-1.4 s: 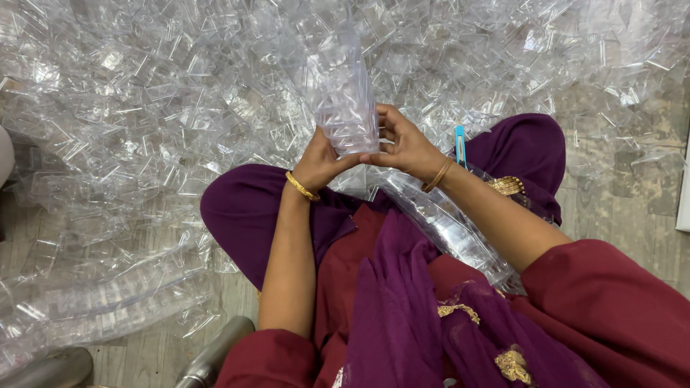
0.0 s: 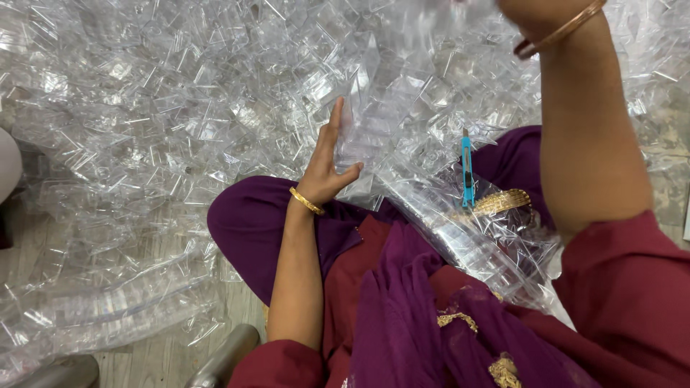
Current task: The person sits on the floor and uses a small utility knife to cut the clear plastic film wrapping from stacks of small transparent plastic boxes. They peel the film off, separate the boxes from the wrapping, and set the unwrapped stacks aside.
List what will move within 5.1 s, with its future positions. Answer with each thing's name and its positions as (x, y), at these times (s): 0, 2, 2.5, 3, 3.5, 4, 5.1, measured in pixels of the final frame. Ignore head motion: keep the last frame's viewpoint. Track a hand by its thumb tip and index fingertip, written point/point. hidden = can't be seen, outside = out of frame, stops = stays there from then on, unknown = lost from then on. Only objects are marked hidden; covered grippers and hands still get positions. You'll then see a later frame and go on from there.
long stack of clear plastic boxes: (383, 116) (365, 122) (372, 128) (372, 128) hidden hidden hidden
small clear plastic box: hidden (467, 36) (391, 113) (387, 117) (389, 118) (393, 115) (393, 113)
left hand: (359, 170)/(338, 102) (353, 144)/(336, 117) (371, 152)/(358, 110) (366, 134)/(372, 131) (373, 127)/(375, 132) (367, 127)/(369, 117) (380, 122)/(382, 120)
right hand: (436, 2)/(426, 1) (464, 5)/(458, 8) (397, 108)/(389, 80) (383, 122)/(394, 81) (392, 115)/(397, 86) (404, 107)/(403, 78) (402, 133)/(399, 73)

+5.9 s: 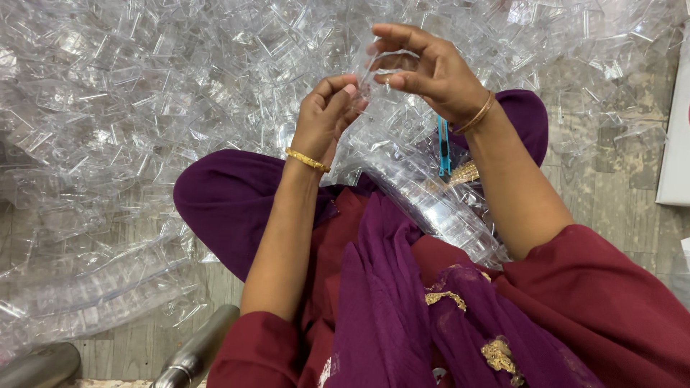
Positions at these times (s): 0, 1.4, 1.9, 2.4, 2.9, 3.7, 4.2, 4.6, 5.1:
long stack of clear plastic boxes: hidden (362, 93) (352, 82) (349, 65) (331, 72) (342, 74) (353, 74) (319, 61) (319, 65)
small clear plastic box: (369, 67) (423, 26) hidden hidden hidden hidden hidden hidden hidden
left hand: (347, 87)/(354, 81) (326, 126)/(307, 101) (342, 156)/(316, 96) (340, 115)/(326, 70) (311, 105)/(316, 64) (321, 115)/(327, 70) (345, 140)/(331, 71) (327, 134)/(292, 63) (316, 126)/(280, 72)
right hand: (390, 85)/(376, 32) (436, 28)/outside (391, 31)/(390, 17) (395, 7)/outside (381, 113)/(378, 82) (375, 125)/(368, 105) (397, 82)/(395, 39) (445, 27)/(446, 21) (479, 29)/(472, 29)

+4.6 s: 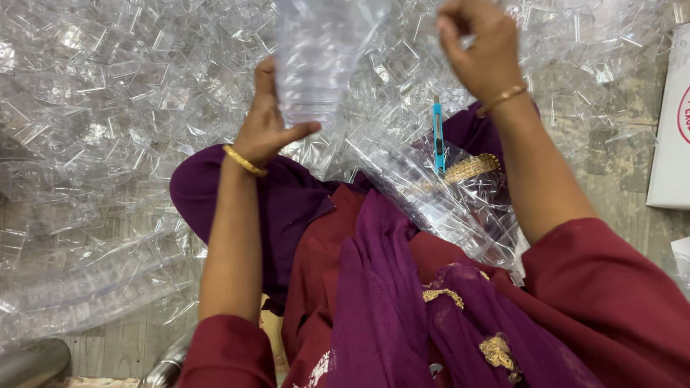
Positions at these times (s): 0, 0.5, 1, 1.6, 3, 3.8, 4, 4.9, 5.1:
long stack of clear plastic boxes: (318, 59) (317, 64) (316, 64) (307, 94) (346, 78) stops
blue utility knife: (439, 138) (439, 138) (439, 138) (439, 138) (410, 122) (400, 115) (413, 113) (414, 137) (442, 108)
small clear plastic box: hidden (450, 43) (471, 30) (455, 47) (358, 105) (357, 99) (351, 99) (367, 97) (365, 110)
left hand: (324, 133)/(291, 61) (313, 125)/(278, 70) (315, 126)/(281, 71) (323, 151)/(294, 108) (382, 135)/(349, 76) (377, 133)/(346, 73) (372, 132)/(342, 66) (380, 123)/(360, 70) (380, 143)/(361, 73)
right hand: (442, 29)/(443, 24) (476, 34)/(468, 33) (466, 21)/(468, 18) (462, 26)/(461, 22) (412, 133)/(422, 117) (398, 105)/(397, 108) (403, 100)/(402, 104) (405, 146)/(396, 137) (418, 115)/(417, 104)

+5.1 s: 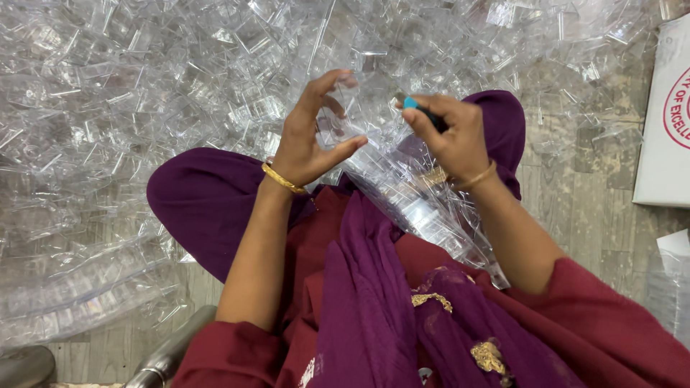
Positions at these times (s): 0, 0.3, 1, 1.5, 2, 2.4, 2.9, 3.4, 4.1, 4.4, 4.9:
blue utility knife: (420, 110) (420, 106) (423, 104) (421, 118) (427, 114) (429, 108) (430, 111) (430, 109) (444, 108) (434, 120) (428, 122)
small clear plastic box: (350, 110) (359, 113) (373, 110) (367, 119) (373, 118) (365, 104) (368, 104) (374, 102) (377, 101) (379, 107) (379, 89)
left hand: (367, 143)/(344, 72) (365, 153)/(351, 77) (359, 139)/(340, 69) (335, 98)/(332, 99) (338, 95)/(339, 99) (343, 115)/(349, 98) (349, 105)/(352, 97) (355, 111)/(348, 104) (342, 100)/(337, 96) (325, 89)/(346, 96) (355, 115)/(347, 83)
right hand: (405, 115)/(403, 103) (403, 110)/(404, 98) (389, 116)/(389, 83) (391, 117)/(387, 98) (395, 112)/(391, 94) (389, 122)/(392, 84) (390, 125)/(396, 82) (389, 122)/(399, 79) (398, 125)/(408, 79) (395, 149)/(403, 78) (403, 142)/(408, 61)

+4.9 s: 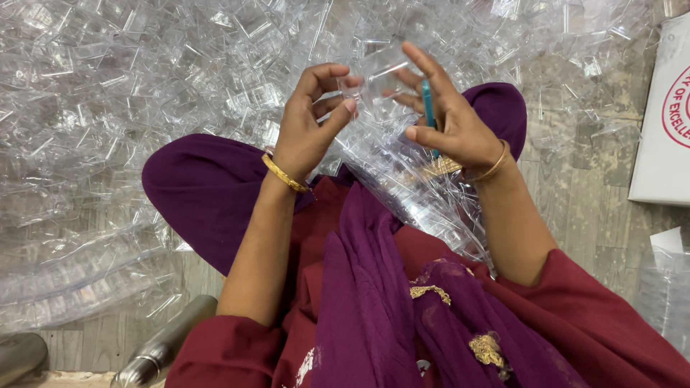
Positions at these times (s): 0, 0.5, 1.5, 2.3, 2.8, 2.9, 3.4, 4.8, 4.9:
blue utility knife: (429, 111) (434, 104) (442, 103) (445, 42) (429, 24) (412, 1) hidden (365, 140) (376, 126)
small clear plastic box: (379, 78) (381, 96) (383, 92) (391, 33) hidden hidden hidden hidden hidden
left hand: (354, 104)/(347, 71) (357, 98)/(360, 85) (341, 83)/(347, 72) (317, 90)/(304, 85) (315, 145)/(287, 96) (317, 146)/(295, 97) (328, 117)/(314, 67) (313, 108)/(321, 68) (316, 110)/(323, 68)
right hand: (402, 133)/(410, 49) (393, 135)/(395, 72) (400, 133)/(401, 69) (398, 70)/(423, 15) (374, 9)/outside (374, 20)/(375, 1) outside (351, 128)/(349, 104) (355, 118)/(359, 70)

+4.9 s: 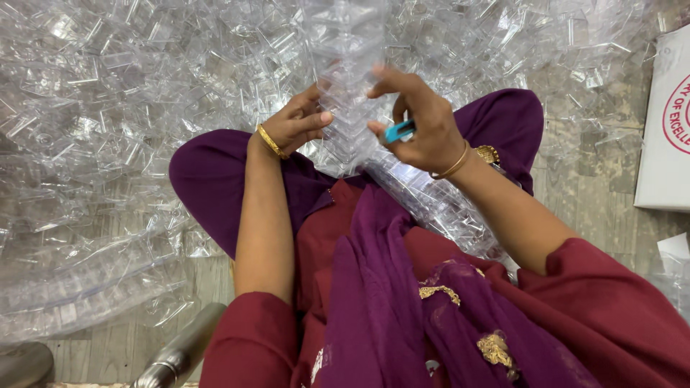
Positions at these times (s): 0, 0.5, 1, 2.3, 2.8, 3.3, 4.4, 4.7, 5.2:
long stack of clear plastic boxes: (347, 81) (367, 85) (364, 81) (332, 65) (367, 72) (338, 81) (361, 85) (367, 83) (372, 102)
blue utility knife: (399, 131) (419, 123) (501, 42) (416, 135) (416, 135) (416, 135) (444, 31) (443, 48) (448, 17)
left hand: (330, 118)/(336, 78) (338, 130)/(348, 82) (333, 135)/(340, 86) (333, 126)/(290, 56) (338, 154)/(324, 92) (354, 79)/(303, 9) (390, 97)/(349, 29) (388, 91)/(347, 27) (371, 103)/(366, 45)
right hand: (373, 126)/(380, 78) (397, 96)/(399, 72) (465, 47)/(472, 23) (437, 79)/(454, 36) (394, 65)/(408, 4) (408, 70)/(413, 56) (408, 84)/(461, 60) (408, 74)/(461, 75) (431, 86)/(468, 37)

